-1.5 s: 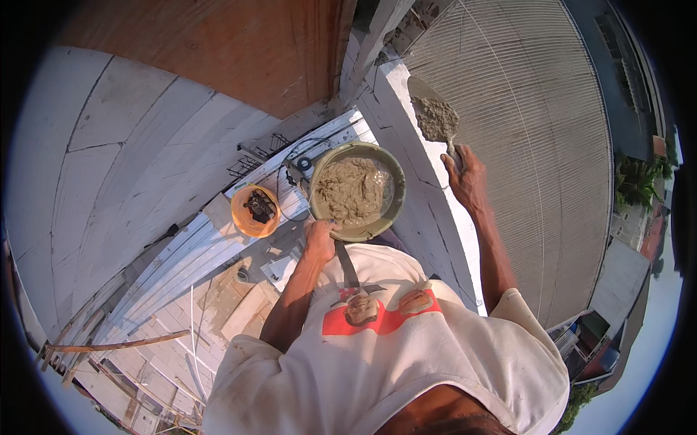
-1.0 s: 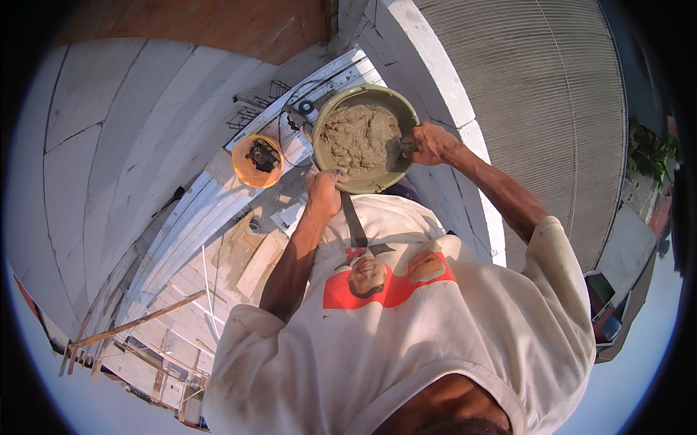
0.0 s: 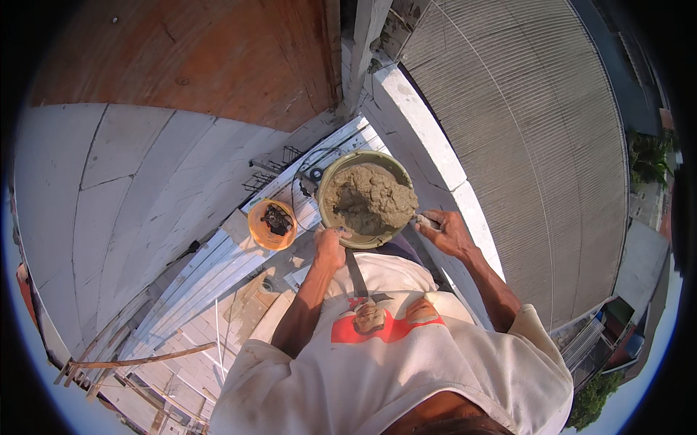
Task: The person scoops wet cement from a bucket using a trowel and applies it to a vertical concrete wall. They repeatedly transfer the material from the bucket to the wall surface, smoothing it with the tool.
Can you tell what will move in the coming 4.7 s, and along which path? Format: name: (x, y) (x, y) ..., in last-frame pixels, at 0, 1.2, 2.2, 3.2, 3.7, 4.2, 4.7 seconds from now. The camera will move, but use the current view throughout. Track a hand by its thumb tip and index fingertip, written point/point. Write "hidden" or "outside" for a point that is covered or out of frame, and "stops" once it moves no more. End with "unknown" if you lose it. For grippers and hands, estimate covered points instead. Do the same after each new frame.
metal trowel with wooden handle: (392, 202) (393, 196) (387, 211) (419, 161) (418, 23) (399, 185) (387, 216)
right hand: (420, 228)/(421, 224) (414, 196)/(410, 180) (413, 228)/(414, 217) (447, 195)/(445, 195) (429, 73)/(434, 56) (419, 199)/(419, 185) (400, 226)/(397, 214)

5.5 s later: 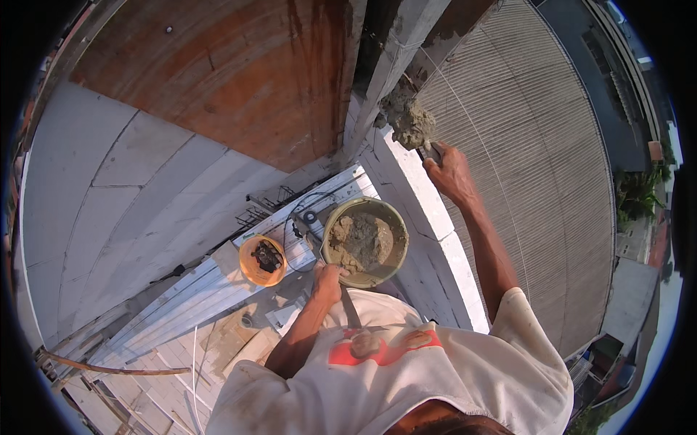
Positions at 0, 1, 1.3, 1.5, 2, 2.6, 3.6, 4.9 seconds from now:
green plastic bucket: (365, 243) (366, 224) (364, 216) (363, 218) (355, 222) (349, 242) (369, 219) (357, 240)
metal trowel with wooden handle: (413, 128) (393, 242) (376, 238) (368, 240) (375, 237) (412, 84) (393, 212) (371, 262)
left hand: (341, 267)/(342, 255) (337, 232)/(340, 221) (331, 229)/(332, 207) (328, 235)/(328, 211) (328, 243)/(324, 228) (327, 258)/(323, 243) (335, 223)/(337, 219) (325, 264)/(319, 245)
right hand: (429, 163)/(433, 160) (409, 251)/(410, 245) (389, 256)/(387, 243) (376, 256)/(376, 244) (400, 266)/(400, 259) (412, 109)/(418, 96) (408, 238)/(412, 230) (407, 286)/(407, 274)

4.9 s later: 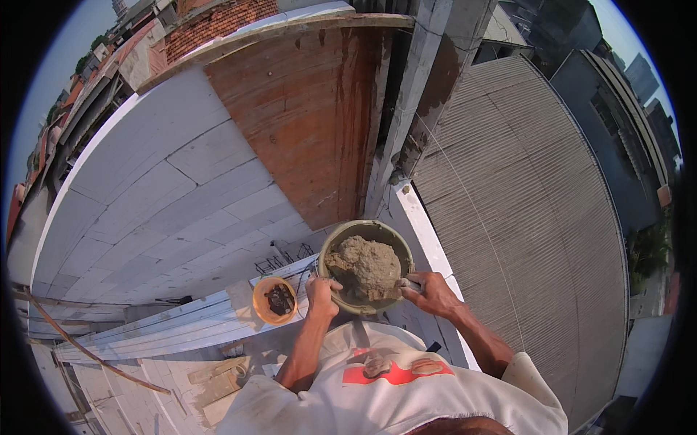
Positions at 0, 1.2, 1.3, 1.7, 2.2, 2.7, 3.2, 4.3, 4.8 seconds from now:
green plastic bucket: (366, 266) (356, 243) (355, 241) (367, 236) (375, 227) (342, 222) (329, 248) (364, 217) (368, 213)
metal trowel with wooden handle: (376, 272) (393, 127) (386, 161) (392, 243) (370, 253) (351, 223) outside (373, 222) (373, 241)
left hand: (337, 283)/(333, 269) (330, 251)/(326, 246) (329, 250)/(325, 245) (338, 233)/(339, 227) (337, 222)/(342, 213) (304, 224)/(303, 218) (301, 251)/(299, 244) (330, 208)/(331, 202) (331, 218)/(331, 209)
right hand: (404, 292)/(405, 286) (425, 174)/(431, 173) (418, 204)/(424, 200) (404, 265)/(408, 260) (385, 272)/(382, 258) (384, 247)/(388, 240) outside (396, 245)/(395, 229) (390, 255)/(389, 244)

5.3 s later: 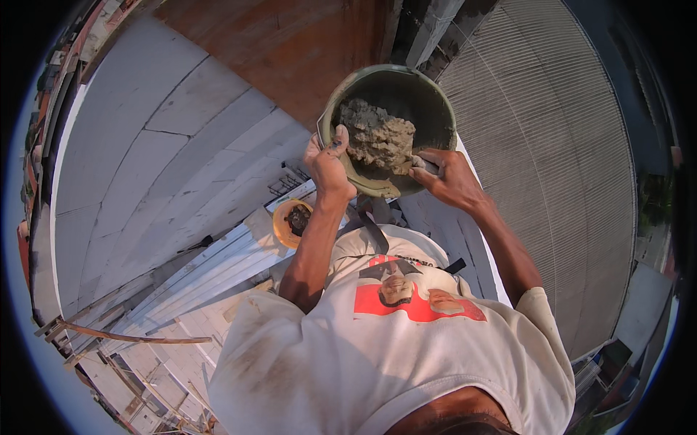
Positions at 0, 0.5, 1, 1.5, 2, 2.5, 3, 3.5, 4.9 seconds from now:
green plastic bucket: (388, 130) (340, 154) (355, 156) (391, 142) (396, 133) (397, 125) (347, 149) (343, 159) (408, 120)
metal trowel with wooden handle: (387, 144) outside hidden (411, 128) (416, 157) (387, 151) (329, 73) hidden (410, 148)
left hand: (338, 129)/(335, 122) (307, 167)/(305, 157) (327, 169)/(318, 156) (352, 137)/(353, 127) (362, 149)/(346, 148) (356, 135)/(345, 120) (310, 159)/(302, 148) (315, 177)/(306, 165) (369, 146)/(343, 140)
right hand: (414, 174)/(415, 162) outside/(401, 13) unknown

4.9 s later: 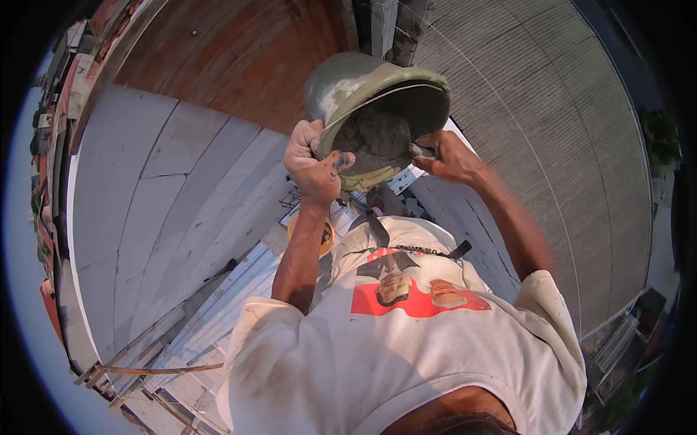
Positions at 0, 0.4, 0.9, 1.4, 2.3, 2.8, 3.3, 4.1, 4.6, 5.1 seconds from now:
green plastic bucket: (378, 117) (372, 113) (313, 150) (332, 155) (362, 116) (366, 117) (372, 120) (323, 126) (334, 156) (353, 127)
metal trowel with wooden handle: (394, 141) (369, 144) (257, 93) hidden (387, 99) (371, 129) (390, 141) (319, 136) hidden (370, 114)
left hand: (345, 153)/(317, 153) (331, 131)/(315, 127) (282, 170)/(269, 163) (298, 185)/(286, 172) (318, 126)/(302, 128) (325, 131)/(306, 133) (345, 157)/(313, 159) (288, 158)/(274, 150) (302, 188)/(290, 177) (317, 150)/(301, 137)
right hand: (421, 163)/(417, 152) (390, 170)/(388, 159) (336, 113)/(352, 119) unknown

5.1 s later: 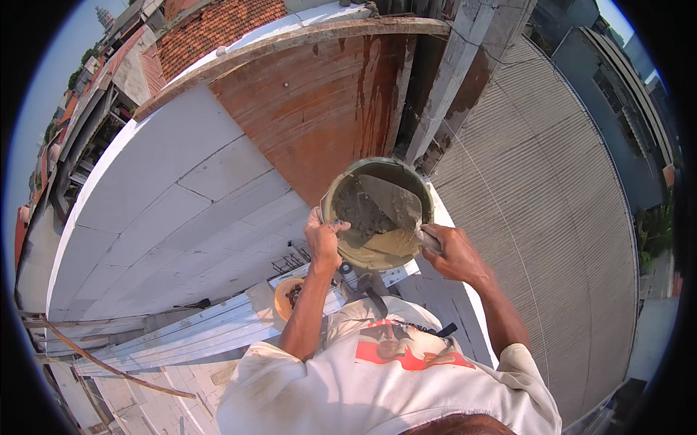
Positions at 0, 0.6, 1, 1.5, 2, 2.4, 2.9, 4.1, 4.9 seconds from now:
green plastic bucket: (378, 213) (405, 205) (402, 203) (410, 209) (363, 199) (330, 240) (310, 293) (344, 375) (247, 387)
metal trowel with wooden handle: (396, 206) (422, 199) (411, 215) (403, 230) (367, 207) outside (387, 212) (419, 290) (428, 291)
left hand: (343, 224)/(333, 209) (363, 202)/(350, 197) (364, 207)/(351, 205) (370, 230)/(348, 226) (321, 217)/(312, 208) (305, 255)/(297, 247) (301, 304)/(298, 307) (351, 388)/(352, 388) (271, 394)/(274, 396)
right hand: (429, 244)/(424, 225) (440, 239)/(437, 218) (437, 247)/(438, 230) (421, 255)/(419, 243) (400, 247)/(402, 242) (429, 8)/(397, 20) (411, 246)/(411, 246) (429, 297)/(433, 296) (435, 301)/(439, 301)

